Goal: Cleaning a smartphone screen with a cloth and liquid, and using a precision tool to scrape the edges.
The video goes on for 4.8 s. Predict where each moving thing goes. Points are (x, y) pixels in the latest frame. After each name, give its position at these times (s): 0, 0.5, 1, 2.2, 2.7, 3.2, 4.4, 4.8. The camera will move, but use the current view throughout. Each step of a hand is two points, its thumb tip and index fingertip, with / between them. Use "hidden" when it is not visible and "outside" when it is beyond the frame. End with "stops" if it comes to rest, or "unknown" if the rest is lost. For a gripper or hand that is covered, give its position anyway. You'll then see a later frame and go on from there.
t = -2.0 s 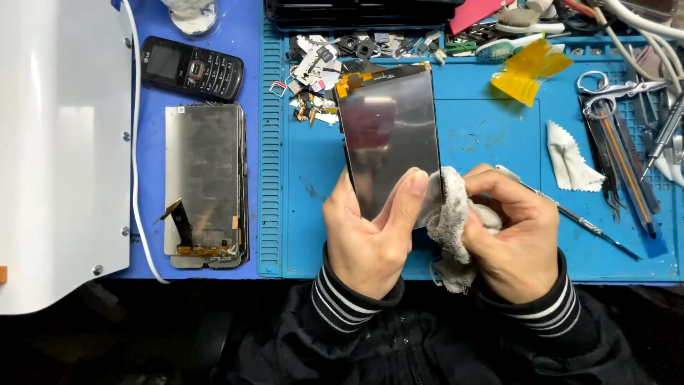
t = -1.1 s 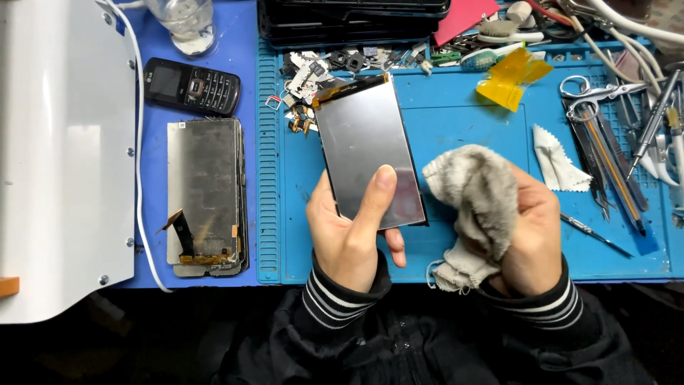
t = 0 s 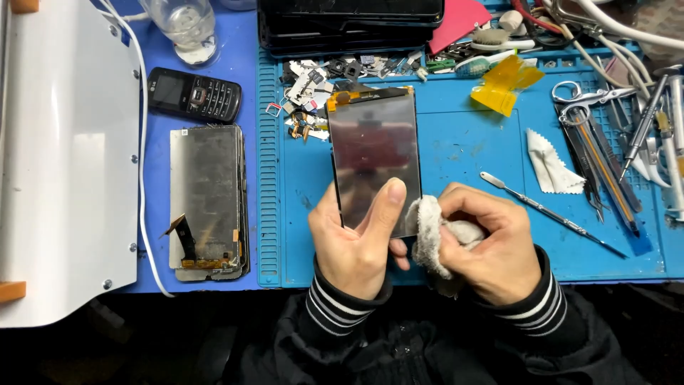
smartphone display panel with orange connector edge: (375, 164) (396, 167) (376, 159) (425, 179) (437, 187) (443, 201) (413, 215) (426, 228)
gray cleaning cloth: (436, 237) (445, 236) (461, 218) (462, 215) (477, 205) (479, 206) (453, 212) (468, 198)
left hand: (400, 195)/(384, 168) (418, 204)/(406, 182) (397, 186)/(389, 166) (436, 218)/(431, 202) (451, 228)/(445, 211) (448, 234)/(453, 185) (419, 195)/(422, 175) (439, 212)/(443, 184)
right hand: (435, 236)/(432, 228) (439, 224)/(441, 216) (465, 200)/(453, 184) (459, 204)/(464, 194) (483, 196)/(480, 184) (483, 198)/(480, 185) (457, 215)/(455, 204) (469, 192)/(471, 182)

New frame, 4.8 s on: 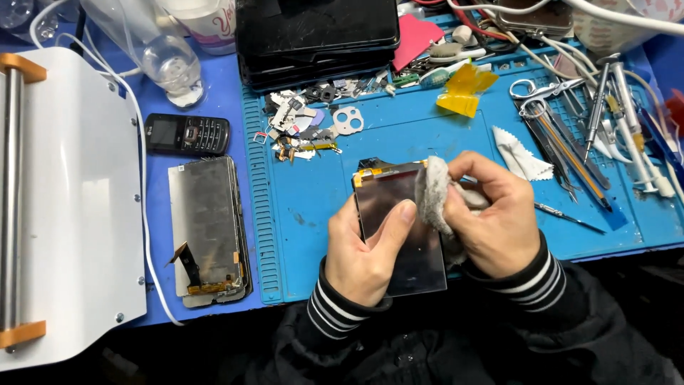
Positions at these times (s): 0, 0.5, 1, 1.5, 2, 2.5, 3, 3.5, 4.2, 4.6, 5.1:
smartphone display panel with orange connector edge: (401, 230) (390, 222) (397, 232) (396, 229) (392, 228) (400, 238) (397, 241) (394, 235) (388, 234) (400, 245) (405, 249)
gray cleaning cloth: (439, 201) (453, 230) (440, 192) (444, 205) (478, 208) (441, 198) (437, 199) (479, 178) (442, 245) (440, 205) (445, 190)
left hand: (409, 214)/(410, 190) (397, 204)/(398, 183) (408, 216)/(408, 196) (405, 215)/(404, 190) (399, 211)/(400, 193) (408, 219)/(410, 195) (406, 222)/(408, 210) (398, 213)/(399, 204) (394, 215)/(395, 190) (408, 225)/(413, 205) (417, 229)/(418, 219)
right hand: (439, 196)/(439, 187) (454, 223)/(448, 212) (441, 182)/(438, 173) (441, 198)/(439, 187) (480, 200)/(477, 181) (444, 202)/(439, 183) (438, 190)/(435, 183) (487, 164)/(489, 148) (446, 247)/(434, 241) (443, 201)/(438, 193) (449, 180)/(450, 169)

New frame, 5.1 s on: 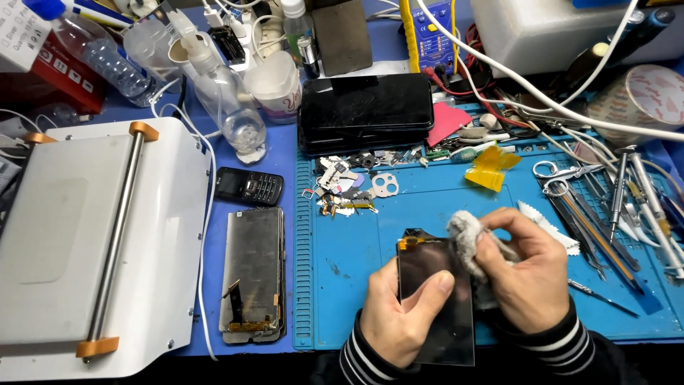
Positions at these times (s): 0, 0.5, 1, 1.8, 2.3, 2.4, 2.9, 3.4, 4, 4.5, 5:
smartphone display panel with orange connector edge: (435, 301) (421, 278) (433, 290) (442, 291) (440, 295) (437, 294) (433, 286) (434, 289) (444, 300) (467, 253) (423, 235)
gray cleaning cloth: (471, 251) (476, 298) (466, 255) (529, 250) (455, 238) (453, 237) (563, 244) (452, 236) (487, 258) (526, 249) (482, 274)
left hand: (447, 283)/(448, 274) (424, 260)/(426, 250) (443, 278)/(441, 255) (454, 285)/(451, 269) (449, 282)/(453, 257) (447, 283)/(449, 257) (440, 275)/(439, 264) (441, 278)/(446, 261) (453, 287)/(454, 281) (455, 295)/(440, 233) (450, 316)/(437, 250)
right hand: (476, 242)/(476, 233) (478, 297)/(473, 288) (471, 257)/(470, 244) (538, 247)/(543, 230) (462, 257)/(453, 238) (461, 263)/(451, 243) (575, 238)/(585, 226) (456, 269)/(445, 249) (491, 253)/(493, 225) (544, 225)/(549, 217) (482, 263)/(500, 237)

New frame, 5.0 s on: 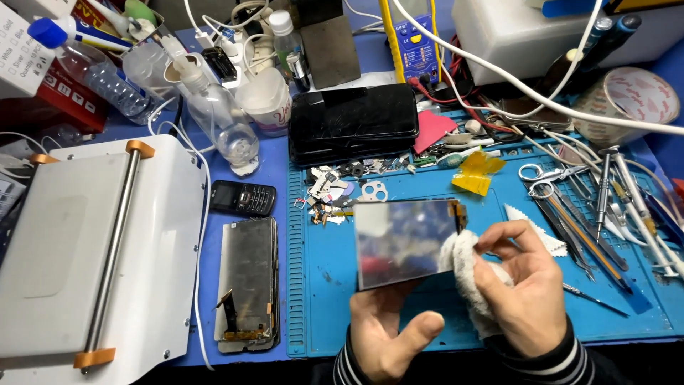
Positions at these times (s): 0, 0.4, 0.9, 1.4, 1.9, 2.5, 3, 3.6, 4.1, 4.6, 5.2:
smartphone display panel with orange connector edge: (408, 242) (362, 271) (343, 266) (360, 273) (366, 281) (360, 269) (365, 270) (369, 280) (363, 283) (366, 283) (359, 282)
gray cleaning cloth: (469, 278) (439, 298) (473, 273) (463, 262) (444, 283) (472, 261) (449, 271) (453, 273) (440, 283) (444, 289) (453, 281)
left hand: (434, 322)/(420, 256) (412, 281)/(387, 247) (390, 261)/(386, 262) (413, 272)/(410, 269) (424, 289)/(426, 285) (406, 268)/(409, 274) (416, 272)/(421, 280) (423, 284)/(429, 285) (419, 281)/(424, 273) (423, 288)/(429, 285) (414, 276)/(420, 279)
right hand: (469, 267)/(485, 241) (433, 298)/(442, 276) (482, 253)/(485, 238) (475, 236)/(472, 226) (444, 271)/(430, 257) (485, 230)/(468, 227) (448, 248)/(439, 244) (460, 250)/(448, 243) (437, 266)/(424, 264) (440, 273)/(436, 276) (458, 259)/(449, 261)

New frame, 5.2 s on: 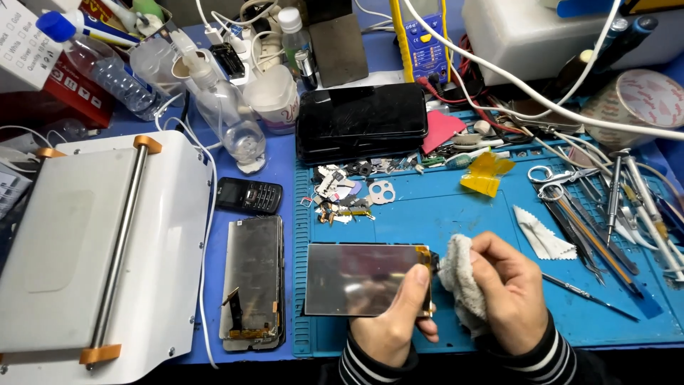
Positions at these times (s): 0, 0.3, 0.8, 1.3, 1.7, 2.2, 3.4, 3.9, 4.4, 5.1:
smartphone display panel with orange connector edge: (369, 280) (371, 285) (368, 286) (372, 280) (376, 278) (374, 279) (358, 273) (363, 276) (363, 274) (376, 267)
gray cleaning cloth: (464, 281) (453, 295) (447, 288) (452, 290) (459, 288) (455, 290) (469, 265) (489, 268) (499, 268) (475, 267)
left hand: (425, 275)/(431, 278) (428, 282)/(433, 279) (426, 284)/(429, 284) (430, 284)/(437, 282) (436, 285)/(437, 292) (432, 283)/(441, 287) (408, 264)/(415, 263) (414, 271)/(419, 264) (416, 271)/(423, 270) (432, 274)/(439, 274)
right hand: (470, 259)/(460, 261) (452, 286)/(444, 283) (440, 284)/(434, 269) (448, 276)/(437, 273) (452, 281)/(447, 268) (447, 285)/(442, 275) (478, 267)/(463, 249) (514, 276)/(520, 297) (473, 267)/(489, 243) (451, 265)/(449, 259)

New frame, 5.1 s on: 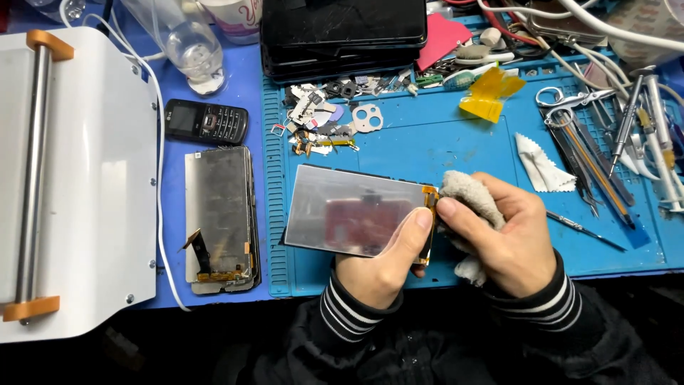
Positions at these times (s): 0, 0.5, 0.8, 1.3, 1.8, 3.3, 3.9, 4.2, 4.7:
smartphone display panel with orange connector edge: (361, 214) (391, 216) (372, 209) stops
gray cleaning cloth: (471, 212) (487, 204) (504, 191) (409, 329) (381, 315) (135, 319) (176, 321) (233, 344) (252, 313)
clear spray bottle: (185, 41) (185, 41) (185, 41) (185, 41) (185, 41) (319, 345) (267, 203) (74, 6) (99, 9)
left hand: (426, 220)/(432, 220) (336, 224)/(282, 167) (324, 254)/(289, 201) (387, 334)/(365, 350) (346, 343)/(340, 360) (121, 354)/(165, 285) (153, 346)/(182, 323) (205, 352)/(225, 320) (226, 332)/(242, 303)
right hand: (445, 210)/(443, 203) (461, 205)/(456, 206) (473, 195)/(487, 167) (437, 330)/(420, 301) outside outside/(213, 306) (168, 141)/(171, 102) outside outside

